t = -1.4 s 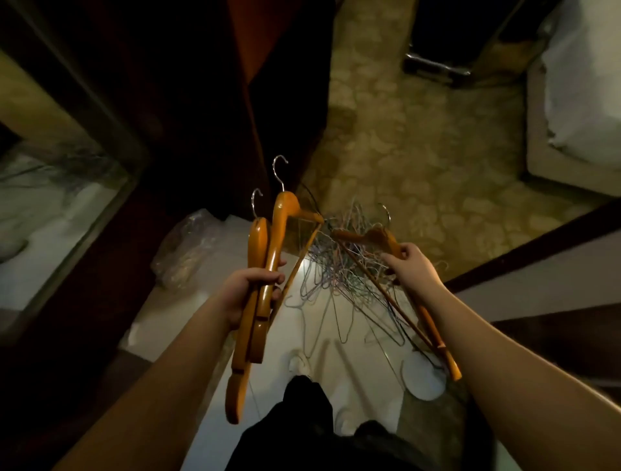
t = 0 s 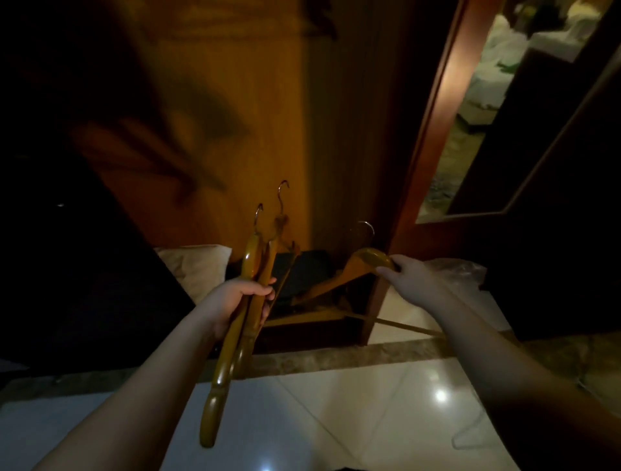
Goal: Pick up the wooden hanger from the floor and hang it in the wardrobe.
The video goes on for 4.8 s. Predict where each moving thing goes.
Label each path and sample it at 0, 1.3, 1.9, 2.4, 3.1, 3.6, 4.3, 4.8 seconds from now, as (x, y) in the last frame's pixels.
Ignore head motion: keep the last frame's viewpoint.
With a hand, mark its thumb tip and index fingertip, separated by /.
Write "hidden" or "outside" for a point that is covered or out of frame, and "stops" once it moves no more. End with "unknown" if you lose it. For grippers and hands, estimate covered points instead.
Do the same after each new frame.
wooden hanger: (365, 280) outside outside outside outside outside outside outside
wooden hanger: (266, 282) outside outside outside outside outside outside outside
wooden hanger: (238, 316) (104, 26) outside outside outside outside outside (93, 27)
left hand: (270, 292)/(278, 289) outside outside outside outside outside outside outside
right hand: (377, 266)/(381, 274) outside outside outside outside outside outside outside

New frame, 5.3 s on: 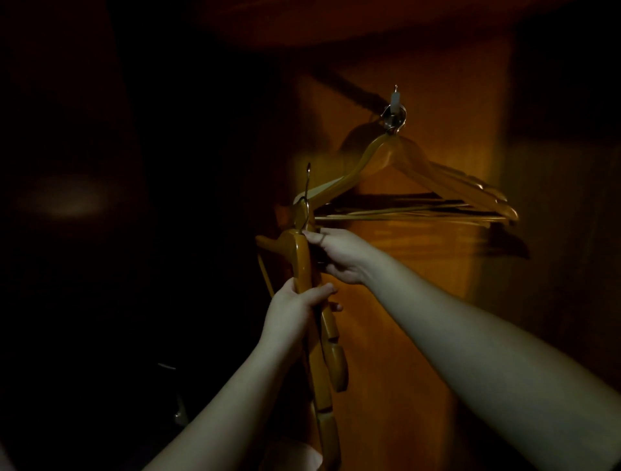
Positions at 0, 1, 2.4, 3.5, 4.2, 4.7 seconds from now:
wooden hanger: (316, 267) (400, 227) (397, 168) (393, 168) (400, 169) (400, 169)
wooden hanger: (305, 306) (296, 262) (304, 226) (306, 243) (340, 268) (391, 255)
left hand: (335, 283)/(326, 279) (320, 233)/(311, 236) (330, 199)/(321, 202) (328, 210)/(321, 218) (365, 247)/(359, 257) (421, 250)/(414, 266)
right hand: (300, 232)/(295, 239) (415, 217)/(412, 218) (408, 157)/(414, 149) (416, 150)/(431, 138) (375, 318)/(377, 302) (438, 300)/(431, 302)

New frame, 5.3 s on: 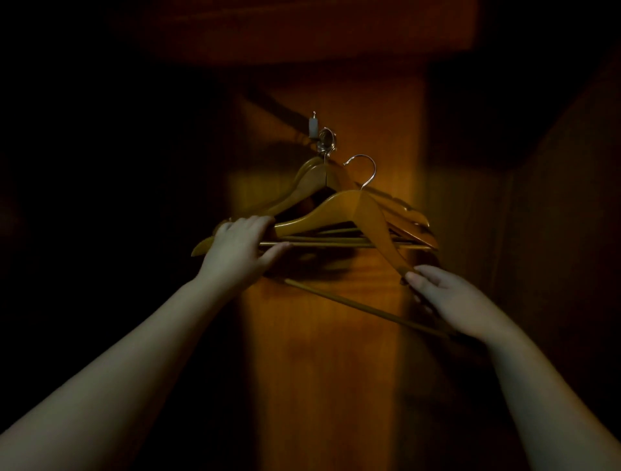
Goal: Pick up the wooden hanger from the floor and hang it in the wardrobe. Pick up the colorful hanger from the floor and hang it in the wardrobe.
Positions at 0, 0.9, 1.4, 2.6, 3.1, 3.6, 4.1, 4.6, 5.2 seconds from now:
wooden hanger: (349, 231) (318, 181) (318, 188) (323, 187) (323, 189) (319, 193) (295, 203) hidden hidden
left hand: (287, 239)/(272, 213) (265, 194)/(253, 181) (268, 208)/(255, 200) (278, 195)/(266, 200) (271, 199)/(262, 195) (257, 213)/(248, 202) (268, 381)/(276, 366) outside unknown
right hand: (410, 273)/(399, 287) (379, 202)/(378, 214) (371, 203)/(383, 209) (383, 193)/(384, 206) (389, 192)/(392, 202) (398, 203)/(409, 194) (360, 386)/(368, 371) outside unknown

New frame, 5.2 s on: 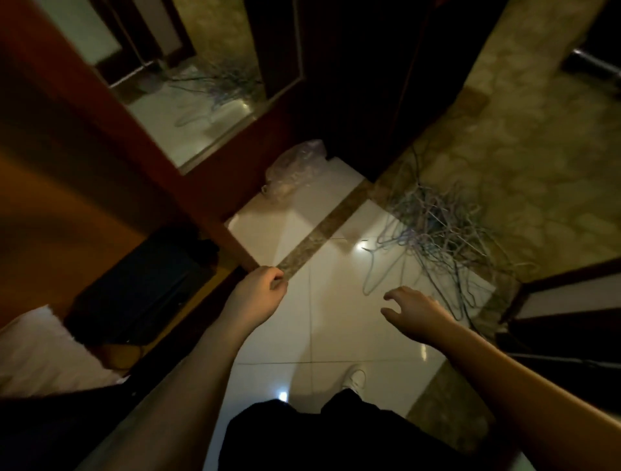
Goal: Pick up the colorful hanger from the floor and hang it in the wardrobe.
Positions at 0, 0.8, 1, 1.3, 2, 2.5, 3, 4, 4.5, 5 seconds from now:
bunch of colorful wire hangers: hidden hidden hidden (444, 206) (441, 215) (449, 214) (460, 214) (450, 188) (432, 188) (439, 183)
left hand: (286, 278)/(285, 274) (404, 205)/(399, 212) (407, 206)/(402, 213) (396, 229)/(394, 233) (418, 238)/(415, 234) (431, 232)/(425, 234) (444, 224)/(444, 227) (455, 194)/(453, 197) (426, 198)/(425, 198) (433, 182)/(435, 183)
right hand: (379, 307)/(383, 295) (486, 259)/(485, 264) (474, 251)/(474, 257) (459, 257)/(461, 261) (448, 243)/(460, 253) (443, 232)/(440, 237) (452, 226)/(449, 224) (441, 198)/(438, 199) (453, 199)/(447, 205) (463, 212)/(459, 213)

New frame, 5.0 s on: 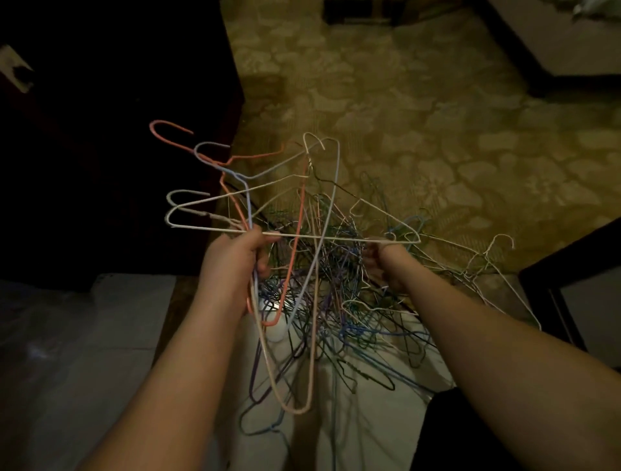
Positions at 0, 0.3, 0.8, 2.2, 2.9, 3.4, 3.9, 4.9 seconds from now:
bunch of colorful wire hangers: (270, 243) (264, 244) (258, 241) (305, 249) (313, 236) (291, 231) (278, 224) (281, 234)
green wire hanger: hidden hidden hidden hidden hidden (443, 327) (424, 263) (323, 291)
blue wire hanger: (374, 350) (374, 350) (374, 350) (374, 350) (406, 287) (358, 260) stops
left hand: (266, 236)/(269, 236) (263, 226)/(259, 229) (256, 222)/(257, 226) (301, 230)/(300, 243) (308, 222)/(313, 233) (287, 211)/(299, 230) (279, 205)/(291, 229) (298, 225)/(296, 224)
right hand: (369, 240)/(364, 250) (377, 262)/(368, 265) (366, 275)/(362, 286) (440, 349)/(457, 344) (437, 289)/(431, 287) (443, 228)/(434, 233) (409, 171)/(403, 179) (307, 163)/(304, 151)

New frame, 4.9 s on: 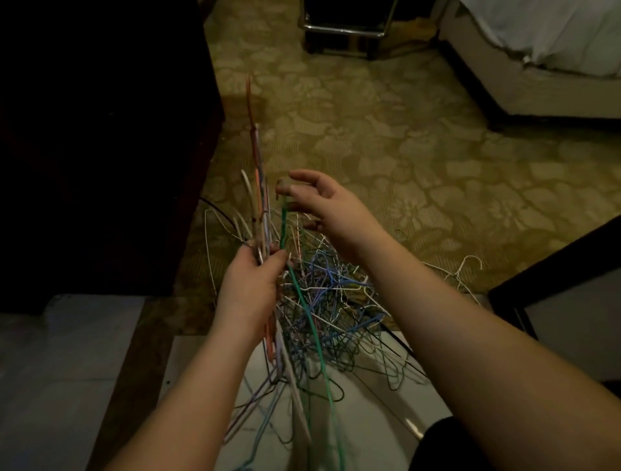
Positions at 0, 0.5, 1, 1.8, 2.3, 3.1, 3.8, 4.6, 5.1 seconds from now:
bunch of colorful wire hangers: (266, 257) (264, 272) (267, 269) (267, 279) (215, 264) hidden hidden hidden hidden
green wire hanger: (306, 316) (294, 320) (297, 313) (288, 324) (279, 367) hidden hidden hidden hidden
blue wire hanger: (328, 282) (328, 282) (328, 282) (385, 308) hidden hidden hidden hidden hidden
left hand: (282, 247)/(279, 246) (276, 256)/(274, 258) (279, 254)/(279, 256) (280, 262)/(278, 258) (234, 241)/(236, 234) unknown
right hand: (292, 186)/(289, 174) (366, 315)/(362, 309) (375, 358)/(378, 343) (390, 302)/(389, 305) (484, 314)/(481, 326) unknown

